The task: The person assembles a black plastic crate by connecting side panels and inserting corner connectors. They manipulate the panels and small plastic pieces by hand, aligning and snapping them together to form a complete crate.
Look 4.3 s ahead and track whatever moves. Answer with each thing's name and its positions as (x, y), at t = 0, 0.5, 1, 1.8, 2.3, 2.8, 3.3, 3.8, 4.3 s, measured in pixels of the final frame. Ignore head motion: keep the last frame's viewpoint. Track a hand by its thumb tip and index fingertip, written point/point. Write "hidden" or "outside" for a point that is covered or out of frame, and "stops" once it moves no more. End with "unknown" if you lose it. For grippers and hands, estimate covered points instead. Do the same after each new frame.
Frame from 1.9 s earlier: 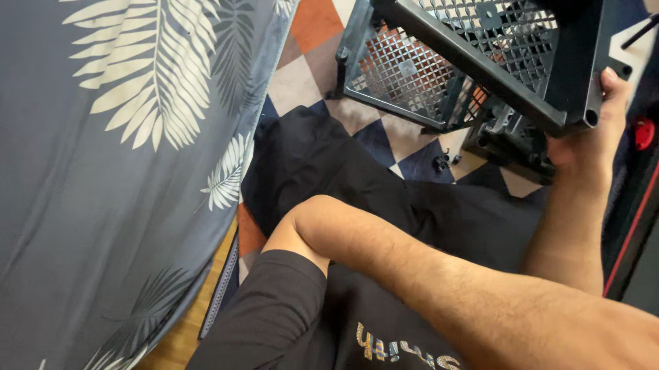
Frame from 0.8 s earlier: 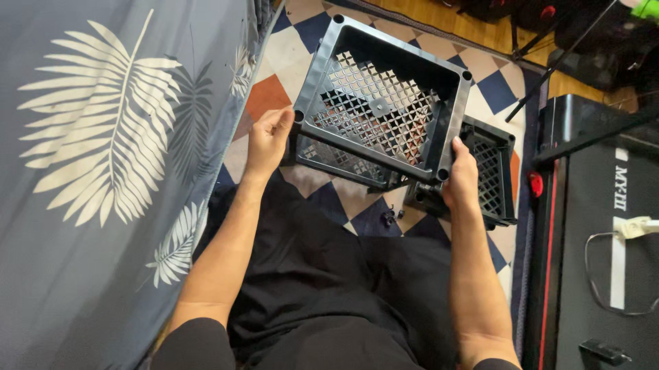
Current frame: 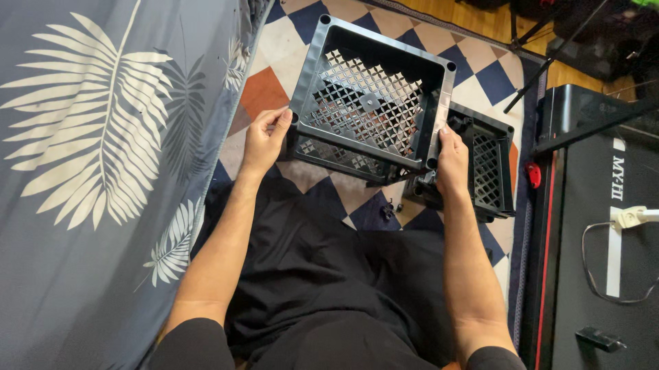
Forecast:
black plastic lattice crate assembly: (368, 105) (363, 108) (377, 110) (383, 104) (385, 101) (377, 100) (385, 108) (382, 113) (378, 100)
left hand: (289, 114)/(289, 110) (278, 119)/(276, 110) (395, 166)/(396, 170) (411, 157)/(413, 161) (409, 157)/(414, 159) (300, 132)/(277, 113) (348, 183)/(324, 159) (286, 111)/(287, 105) (297, 124)/(306, 122)
right hand: (445, 129)/(435, 120) (452, 139)/(444, 131) (447, 176)/(433, 166) (419, 181)/(433, 162) (452, 171)/(440, 157) (439, 155)/(449, 140) (469, 117)/(464, 109) (472, 115)/(473, 109) (431, 116)/(431, 99)

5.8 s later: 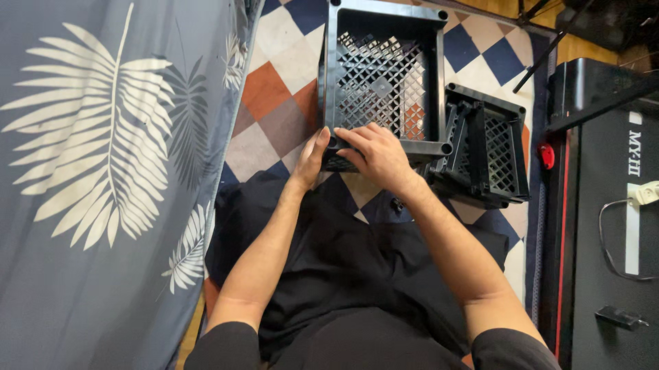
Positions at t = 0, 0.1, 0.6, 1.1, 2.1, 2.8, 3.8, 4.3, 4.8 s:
left hand: (324, 130)/(338, 131) (325, 132)/(339, 133) (322, 122)/(334, 124) (304, 97)/(305, 88) (386, 149)/(334, 135) (376, 151)/(336, 132) (365, 147)/(371, 149) (383, 162)/(384, 164) (349, 136)/(347, 158)
right hand: (340, 154)/(339, 129) (341, 154)/(340, 130) (372, 153)/(379, 132) (432, 144)/(409, 140) (399, 152)/(379, 150) (399, 151)/(382, 150) (442, 130)/(473, 126) (438, 120)/(473, 107) (427, 150)/(468, 133)

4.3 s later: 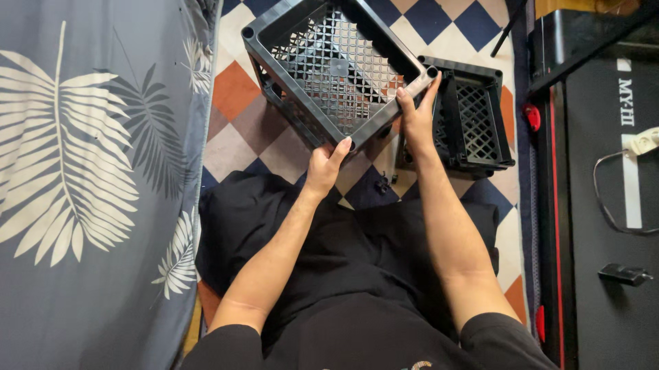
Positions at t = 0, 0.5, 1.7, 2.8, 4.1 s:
left hand: (346, 143)/(350, 146) (309, 121)/(313, 145) (290, 139)/(283, 124) (293, 106)/(284, 91) (263, 101)/(266, 107)
right hand: (401, 92)/(438, 74) (389, 125)/(431, 101) (414, 97)/(423, 76) (317, 125)/(310, 126) (318, 128)/(311, 130)

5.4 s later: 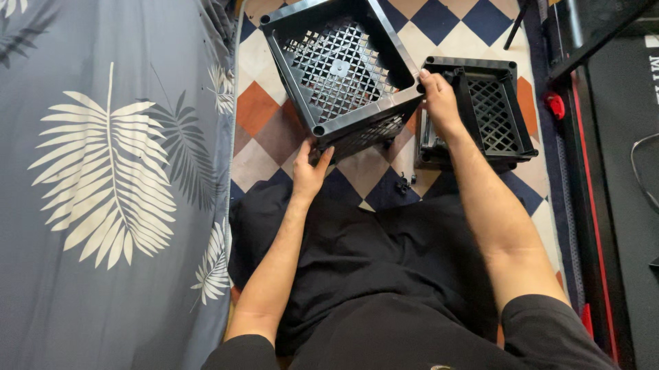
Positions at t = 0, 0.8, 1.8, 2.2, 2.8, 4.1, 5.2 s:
black plastic lattice crate assembly: (342, 74) (346, 77) (342, 70) (343, 73) (347, 73) (353, 77) (363, 83)
black plastic lattice side panel: (494, 113) (494, 113) (494, 113) (494, 113) (494, 113) (494, 113) (488, 130)
left hand: (331, 150)/(320, 138) (346, 153)/(340, 149) (331, 135)/(337, 122) (329, 142)/(337, 132) (277, 31)/(275, 36) (282, 77)/(268, 69) (300, 111)/(302, 107)
right hand: (424, 73)/(418, 83) (343, 146)/(339, 129) (324, 104)/(332, 109) (334, 103)/(336, 102) (370, 118)/(408, 97) (429, 77)/(429, 59) (531, 152)/(540, 153)

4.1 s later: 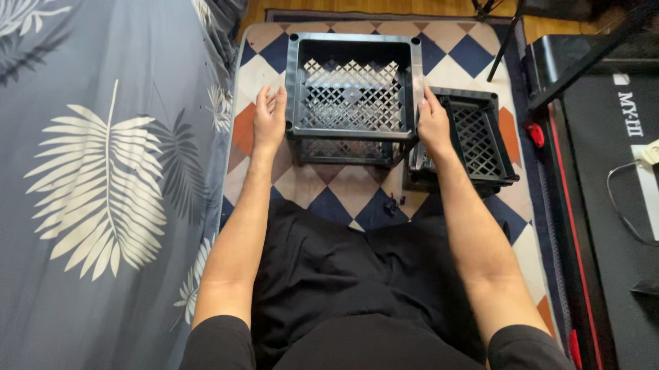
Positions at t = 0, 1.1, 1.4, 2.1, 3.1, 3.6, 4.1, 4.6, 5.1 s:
black plastic lattice crate assembly: (351, 98) (365, 103) (365, 104) (355, 104) (350, 116) stops
black plastic lattice side panel: (479, 141) (478, 152) (475, 151) (523, 96) (445, 66) (441, 66) (442, 65) (436, 61) (437, 67)
left hand: (283, 95)/(269, 88) (299, 128)/(301, 124) (302, 130)/(295, 116) (309, 138)/(292, 118) (313, 157)/(289, 136) stops
right hand: (422, 100)/(422, 84) (518, 174)/(526, 175) (516, 177)/(519, 178) (566, 141)/(568, 139) (475, 89)/(487, 81) (467, 92)/(478, 84) (463, 95)/(476, 86) (441, 104)/(479, 77) (422, 129)/(435, 118)

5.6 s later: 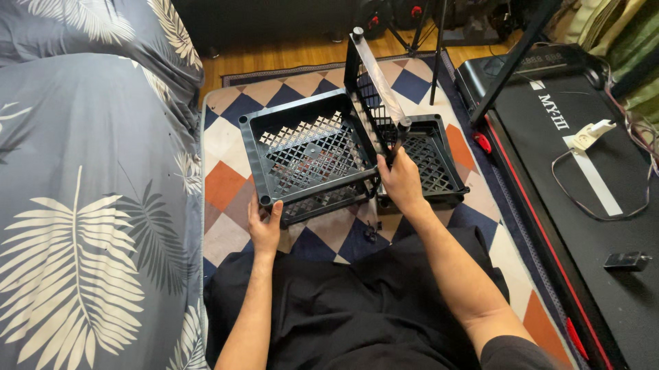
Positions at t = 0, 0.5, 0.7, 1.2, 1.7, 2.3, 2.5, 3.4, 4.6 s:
black plastic lattice crate assembly: (311, 154) (315, 149) (315, 149) (313, 149) (310, 150) (306, 149) (305, 148) (282, 124) (292, 124)
black plastic lattice side panel: (374, 101) (375, 95) (382, 90) (380, 100) (376, 103) (367, 106) (371, 107) (342, 128) (304, 124)
left hand: (281, 203)/(258, 188) (255, 181)/(236, 171) (283, 120)/(277, 113) (348, 77)/(348, 73) (347, 81)/(347, 81) (274, 193)/(245, 188) (258, 190)/(229, 181) (326, 192)/(297, 173) (254, 153)/(248, 138)
right hand: (379, 156)/(387, 147) (377, 160)/(388, 143) (380, 159)/(388, 143) (378, 161)/(386, 143) (376, 162)/(383, 151) (369, 170)/(385, 158) (365, 180)/(381, 169) (375, 117)/(369, 82) (356, 129)/(356, 120)

